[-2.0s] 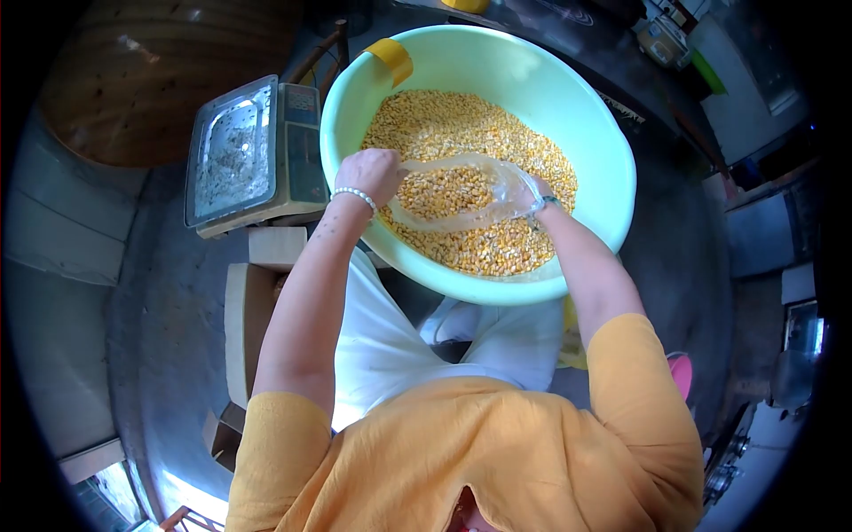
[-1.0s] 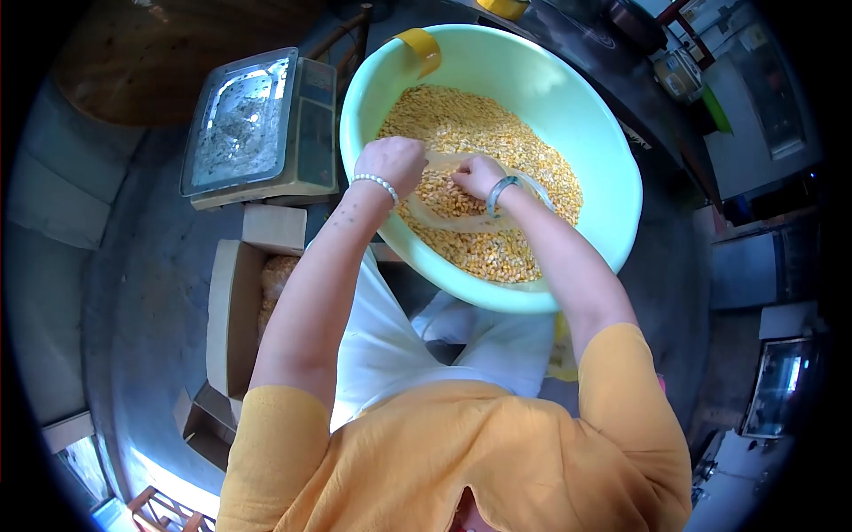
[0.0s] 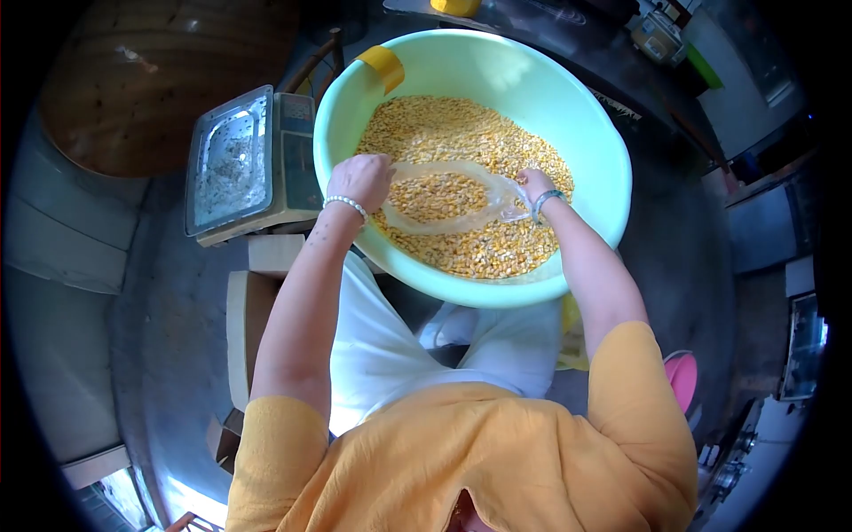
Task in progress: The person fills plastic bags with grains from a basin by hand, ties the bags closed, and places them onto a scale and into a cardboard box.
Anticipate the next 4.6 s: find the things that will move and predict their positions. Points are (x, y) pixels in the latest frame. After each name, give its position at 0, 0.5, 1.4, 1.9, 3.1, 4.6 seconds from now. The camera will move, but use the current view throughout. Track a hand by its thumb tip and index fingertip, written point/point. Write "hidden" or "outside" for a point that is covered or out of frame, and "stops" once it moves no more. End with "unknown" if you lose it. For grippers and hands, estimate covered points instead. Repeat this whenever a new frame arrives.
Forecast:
clear plastic bag of corn kernels: (446, 197) (440, 196) (422, 202) (422, 201) (445, 196) (437, 195)
right hand: (518, 177)/(517, 175) (491, 210)/(494, 212) (424, 183)/(429, 195) (422, 172)/(423, 176) (466, 245)/(468, 237) (487, 181)/(473, 170)

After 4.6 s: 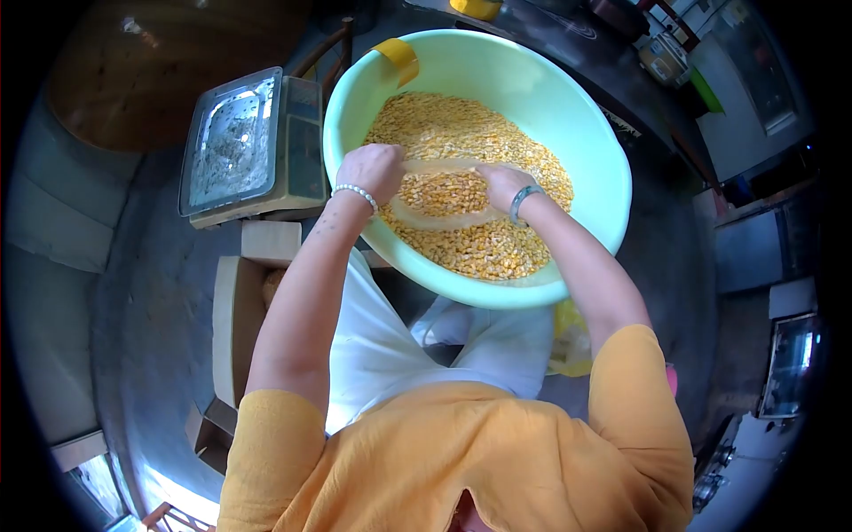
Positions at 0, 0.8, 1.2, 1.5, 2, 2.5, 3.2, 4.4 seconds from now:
clear plastic bag of corn kernels: (446, 193) (457, 191) (456, 193) (456, 194) (434, 202) (426, 200) (453, 192) (460, 196)
right hand: (495, 184)/(481, 171) (442, 254)/(439, 238) (448, 249)/(452, 247) (445, 247)/(456, 245) (430, 188)/(442, 190) (422, 173)/(433, 172) (463, 232)/(450, 232) (470, 260)/(465, 255)

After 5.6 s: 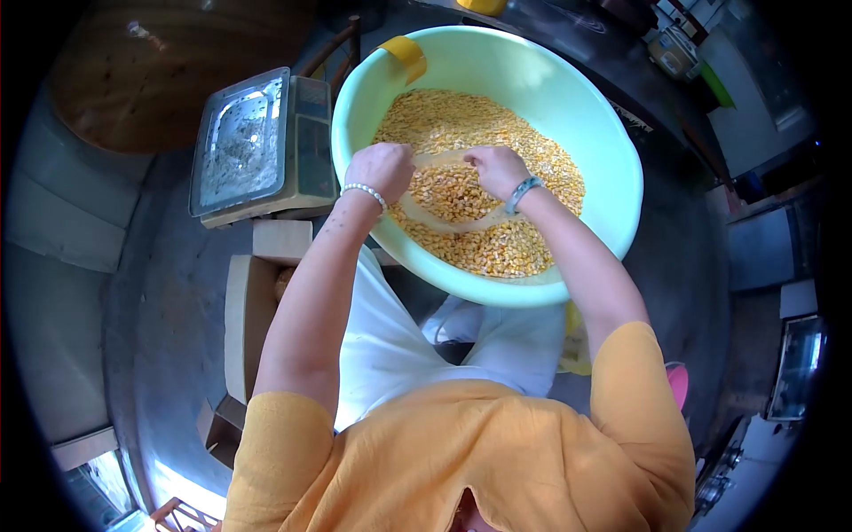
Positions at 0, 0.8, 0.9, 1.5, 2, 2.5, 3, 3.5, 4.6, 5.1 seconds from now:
clear plastic bag of corn kernels: (453, 192) (468, 186) (468, 183) (468, 166) (306, 64) (204, 131) (210, 134) (212, 128) (217, 155) (217, 155)
left hand: (408, 164)/(403, 166) (417, 173)/(411, 172) (416, 166)/(410, 168) (433, 132)/(432, 138) (261, 46)/(274, 45) (189, 138)/(193, 137) (205, 152)/(209, 153) (212, 148)/(200, 137) (423, 207)/(418, 209) (427, 216)/(419, 212)
right hand: (473, 162)/(467, 162) (503, 157)/(500, 160) (500, 155)/(497, 156) (500, 125)/(499, 129) (375, 2)/(377, 5) (240, 70)/(241, 74) (234, 78)/(232, 76) (277, 107)/(268, 103) (317, 322)/(312, 304) outside

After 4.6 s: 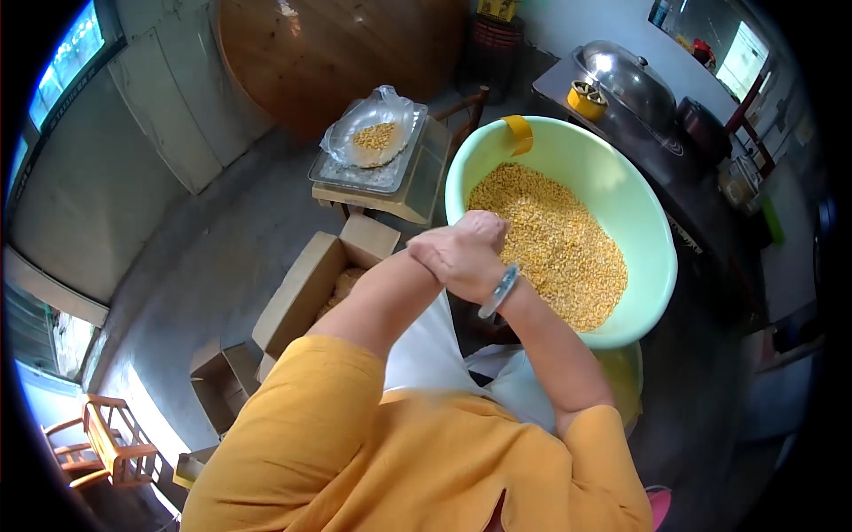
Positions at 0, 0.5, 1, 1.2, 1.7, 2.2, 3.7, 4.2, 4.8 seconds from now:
left hand: (500, 240)/(496, 241) (502, 244)/(497, 240) (500, 242)/(491, 232) (503, 239)/(494, 228) (509, 244)/(502, 229) (565, 324)/(573, 299) (543, 391)/(559, 381) (518, 422)/(533, 416) (543, 408)/(552, 400)
right hand: (418, 252)/(416, 245) (529, 380)/(484, 342) (514, 273)/(510, 255) (516, 282)/(514, 273) (431, 343)/(416, 330) (473, 291)/(447, 282) (434, 388)/(406, 314) (445, 353)/(436, 331) (389, 277)/(382, 271)

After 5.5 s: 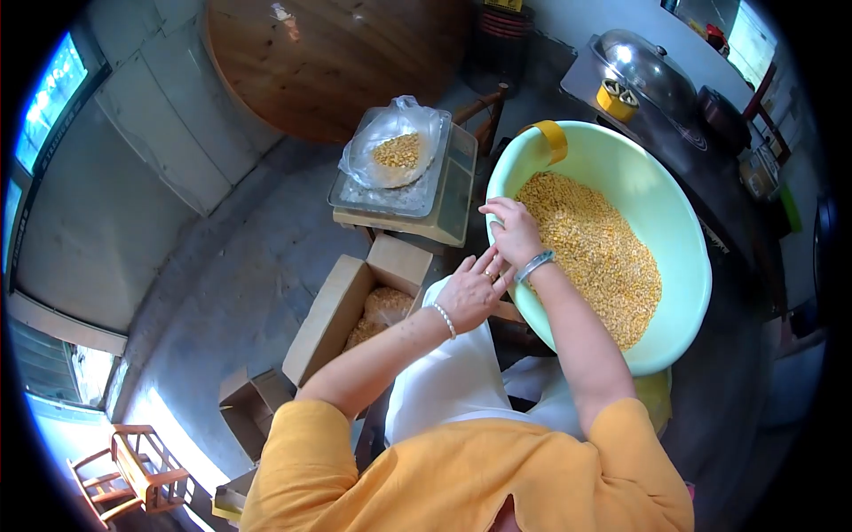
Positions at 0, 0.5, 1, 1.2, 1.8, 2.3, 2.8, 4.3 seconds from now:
clear plastic bag of corn kernels: (394, 146) (394, 146) (398, 146) (396, 143) (393, 138) (398, 134) (414, 127) (411, 145)
left hand: (493, 298)/(514, 267) (447, 251)/(452, 240) (386, 193)/(385, 185) (396, 176)/(393, 169) (403, 153)/(401, 149) (409, 147)/(407, 150) (426, 144)/(415, 146) (563, 271)/(559, 268)
right hand: (494, 222)/(484, 211) (479, 239)/(472, 224) (478, 238)/(473, 224) (477, 237)/(471, 224) (476, 236)/(472, 223) (480, 235)/(473, 227) (549, 180)/(544, 176) (573, 182)/(565, 175)

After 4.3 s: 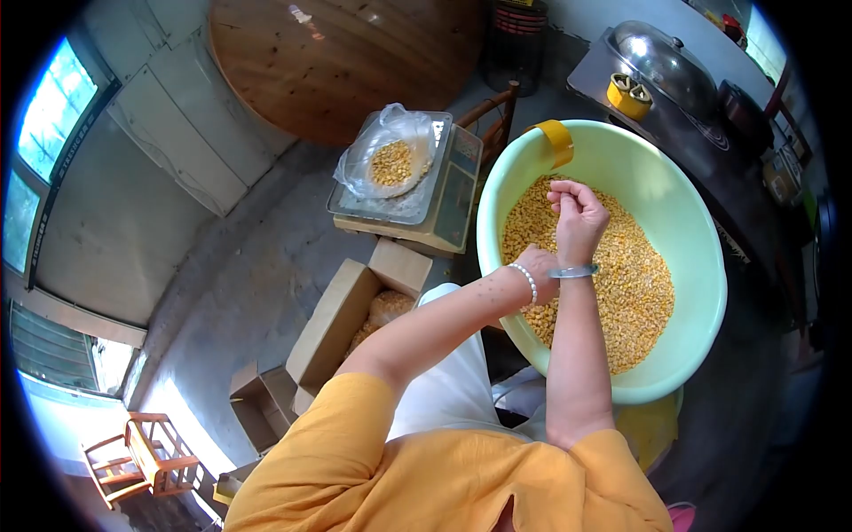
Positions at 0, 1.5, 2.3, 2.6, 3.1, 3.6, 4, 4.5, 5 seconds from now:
clear plastic bag of corn kernels: (387, 157) (368, 164) (384, 161) stops
left hand: (558, 286)/(553, 282) (430, 134)/(406, 113) (379, 302)/(379, 297) (389, 345)/(387, 340) (340, 198)/(339, 207) (343, 178)/(341, 194) (351, 173)/(347, 191) (357, 174)/(347, 189) (351, 178)/(353, 183)
right hand: (565, 190)/(555, 183) (525, 203)/(514, 197) (522, 208)/(509, 205) (508, 218)/(498, 216) (509, 216)/(499, 212) (504, 217)/(492, 215) (505, 217)/(493, 214) (499, 222)/(489, 218) (499, 222)/(489, 218)

